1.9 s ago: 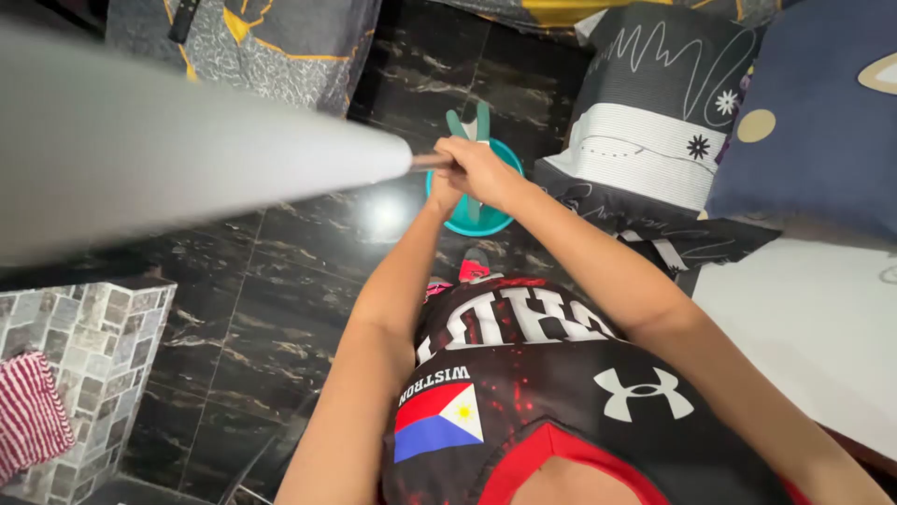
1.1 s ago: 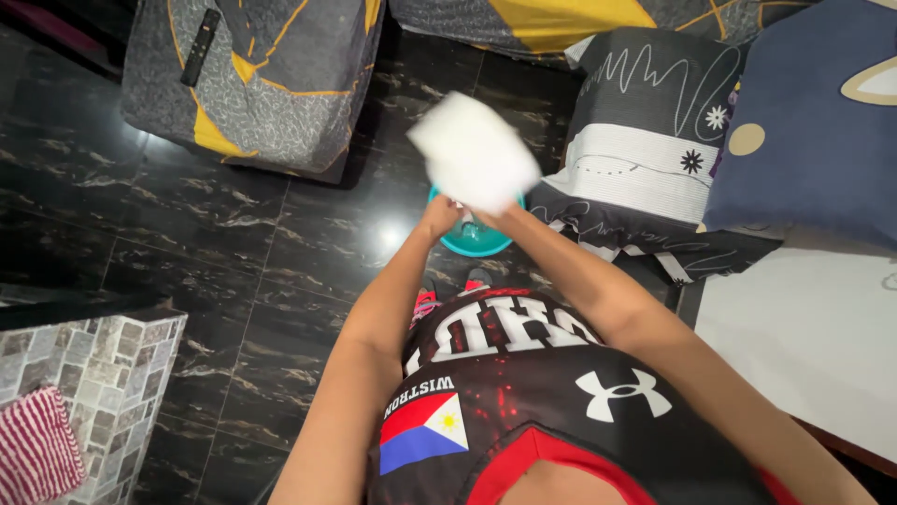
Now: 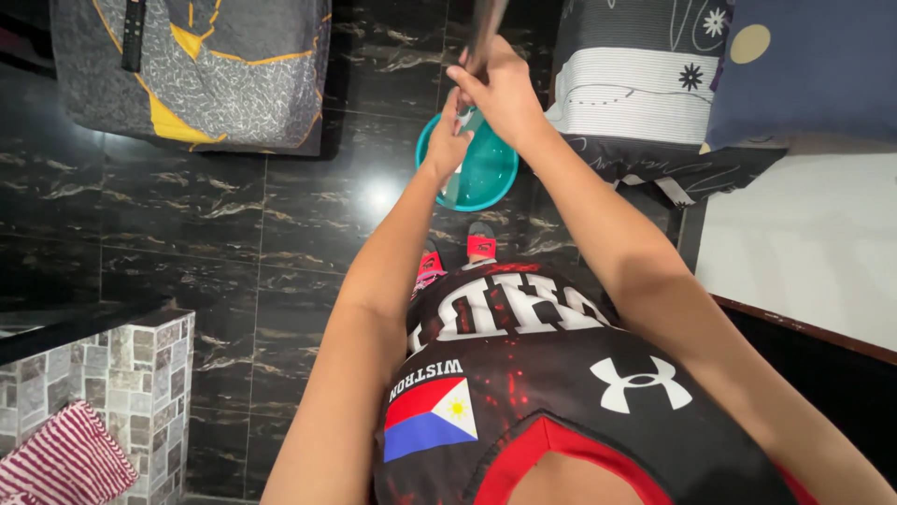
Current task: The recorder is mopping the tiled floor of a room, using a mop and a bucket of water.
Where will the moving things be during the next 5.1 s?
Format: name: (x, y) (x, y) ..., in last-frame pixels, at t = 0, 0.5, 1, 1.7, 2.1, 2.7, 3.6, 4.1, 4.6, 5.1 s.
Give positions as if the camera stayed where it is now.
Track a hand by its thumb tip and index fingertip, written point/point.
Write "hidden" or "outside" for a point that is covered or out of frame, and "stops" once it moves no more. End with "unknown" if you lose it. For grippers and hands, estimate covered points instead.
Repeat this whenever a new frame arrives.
mop with metal pole and green X-shaped head: (467, 98) (526, 125) (492, 105) (428, 138) (398, 156) (392, 159) (431, 234) (443, 247) (454, 277) (459, 290)
left hand: (471, 135)/(458, 87) (484, 140)/(482, 93) (487, 151)/(480, 105) (440, 152)/(436, 141) (434, 148)/(425, 139) (431, 164)/(418, 152) (451, 192)/(446, 204) (463, 205)/(454, 216) (475, 228)/(464, 242) (483, 245)/(468, 257)
right hand: (453, 71)/(467, 62) (581, 72)/(589, 73) (479, 95)/(493, 88) (403, 153)/(416, 126) (385, 183)/(386, 155) (457, 172)/(450, 152) (436, 163)/(435, 176) (446, 170)/(446, 180) (465, 173)/(463, 182) (469, 174)/(466, 183)

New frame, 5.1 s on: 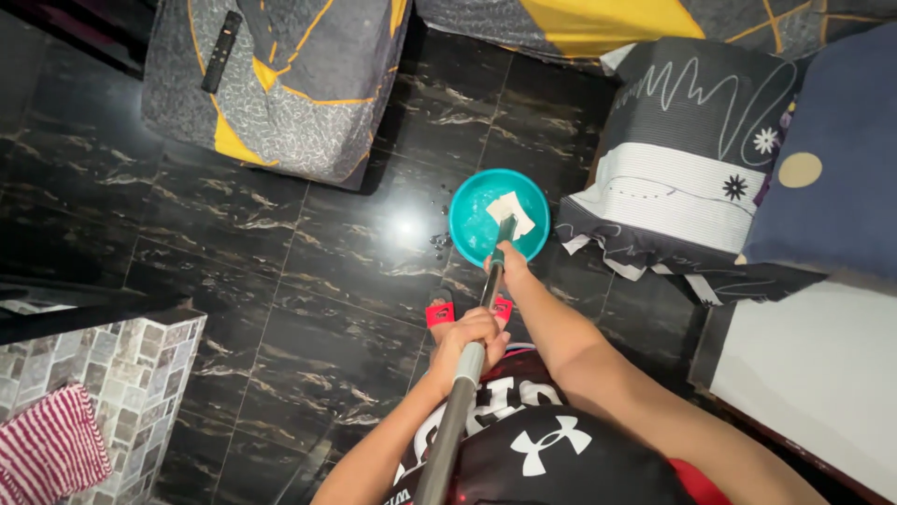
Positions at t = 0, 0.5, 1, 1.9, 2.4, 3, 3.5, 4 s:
mop with metal pole and green X-shaped head: (471, 362) (450, 337) (419, 317) outside outside outside outside outside
left hand: (506, 336)/(488, 346) (483, 321)/(472, 326) (342, 406)/(333, 400) outside outside outside outside outside
right hand: (499, 241)/(495, 249) (484, 244)/(483, 250) (482, 268)/(493, 265) outside outside outside outside outside

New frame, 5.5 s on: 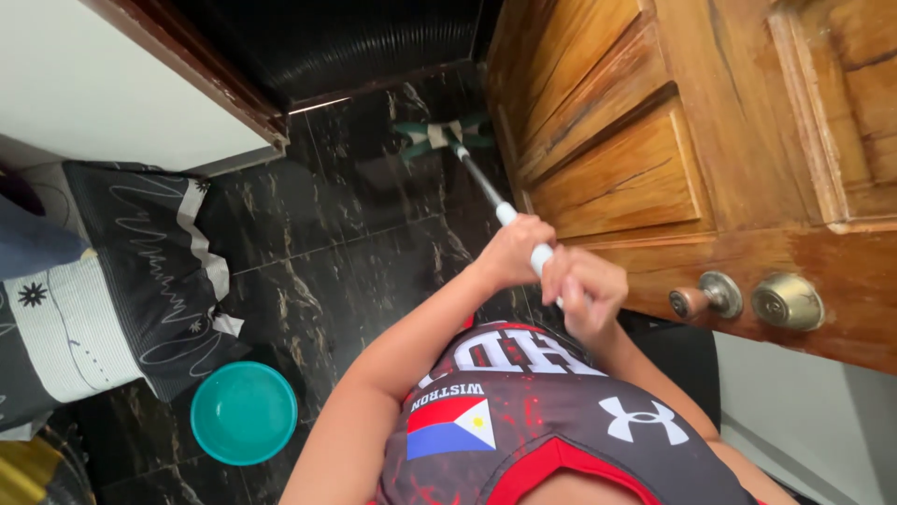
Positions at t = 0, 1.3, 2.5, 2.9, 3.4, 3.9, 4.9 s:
mop with metal pole and green X-shaped head: (484, 185) (243, 323) outside (129, 418) outside outside outside
left hand: (556, 265)/(548, 252) (365, 340)/(357, 336) (262, 484)/(247, 484) (240, 405)/(223, 405) outside (255, 497)/outside outside
right hand: (566, 275)/(559, 295) (320, 434)/(338, 433) outside outside outside outside outside

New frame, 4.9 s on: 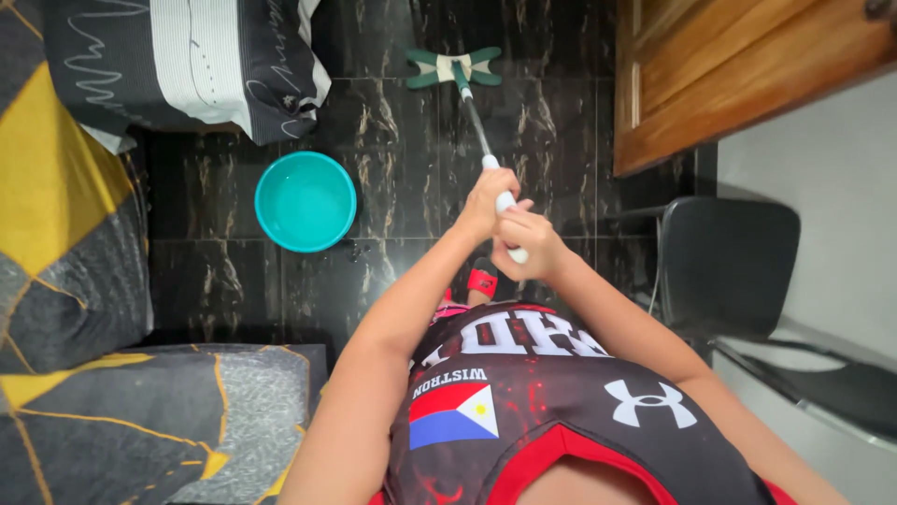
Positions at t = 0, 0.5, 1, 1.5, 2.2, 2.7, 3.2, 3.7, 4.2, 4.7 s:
mop with metal pole and green X-shaped head: (479, 130) (528, 207) (534, 160) (580, 184) (724, 61) outside outside outside (535, 131) (434, 341)
left hand: (524, 203)/(510, 196) (563, 292)/(555, 280) (546, 253)/(546, 235) (585, 293)/(583, 280) (734, 197)/(734, 180) (747, 110)/(746, 94) outside (720, 59)/(708, 48) (632, 210)/(612, 192) (551, 361)/(531, 348)
right hand: (500, 240)/(506, 241) (545, 319)/(549, 331) (521, 270)/(524, 265) (582, 305)/(587, 316) (773, 164)/(767, 166) (773, 71)/(778, 75) outside (728, 21)/(742, 29) (621, 205)/(636, 208) (530, 442)/(546, 434)

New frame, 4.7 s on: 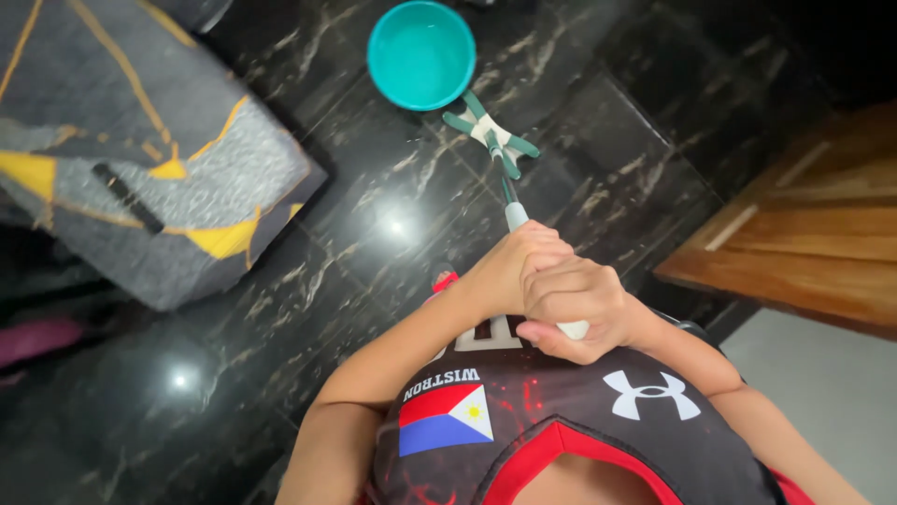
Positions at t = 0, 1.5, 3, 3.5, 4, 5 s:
mop with metal pole and green X-shaped head: (509, 191) (260, 93) outside outside outside (107, 152)
left hand: (567, 301)/(562, 277) (371, 125)/(363, 133) outside outside outside (206, 273)/(205, 248)
right hand: (525, 324)/(544, 329) (339, 175)/(345, 172) outside outside outside (55, 279)/(49, 282)

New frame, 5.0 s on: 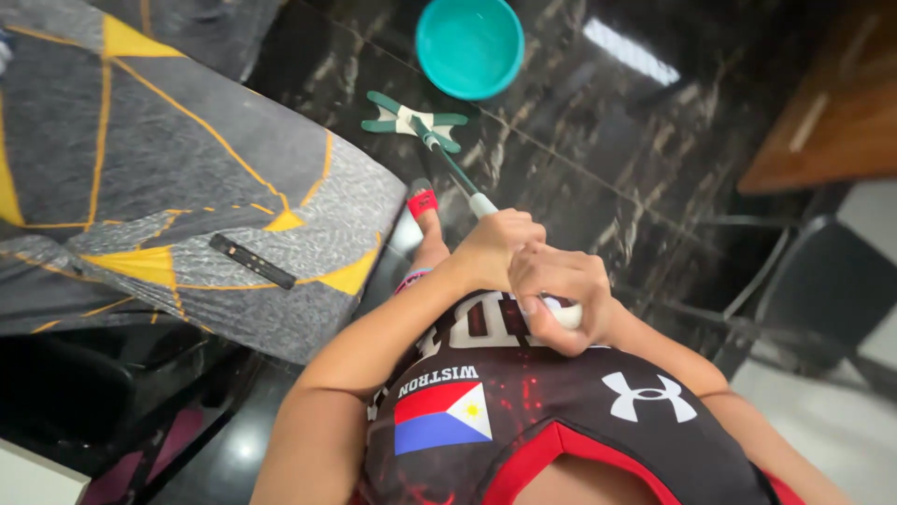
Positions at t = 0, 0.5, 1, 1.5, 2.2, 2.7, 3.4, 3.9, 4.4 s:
mop with metal pole and green X-shaped head: (460, 175) (583, 239) (639, 149) (687, 226) (824, 178) outside outside outside outside
wooden panel door with knob: (834, 112) (834, 112) (834, 112) (834, 112) (834, 112) (834, 112) (834, 112) outside outside
left hand: (541, 276)/(530, 251) (596, 341)/(594, 322) (607, 255)/(615, 233) (612, 335)/(622, 316) (739, 265)/(747, 254) (806, 297)/(822, 280) outside outside outside
right hand: (531, 299)/(529, 304) (588, 374)/(589, 376) (585, 260)/(589, 258) (661, 328)/(666, 328) (759, 260)/(767, 258) outside outside outside outside

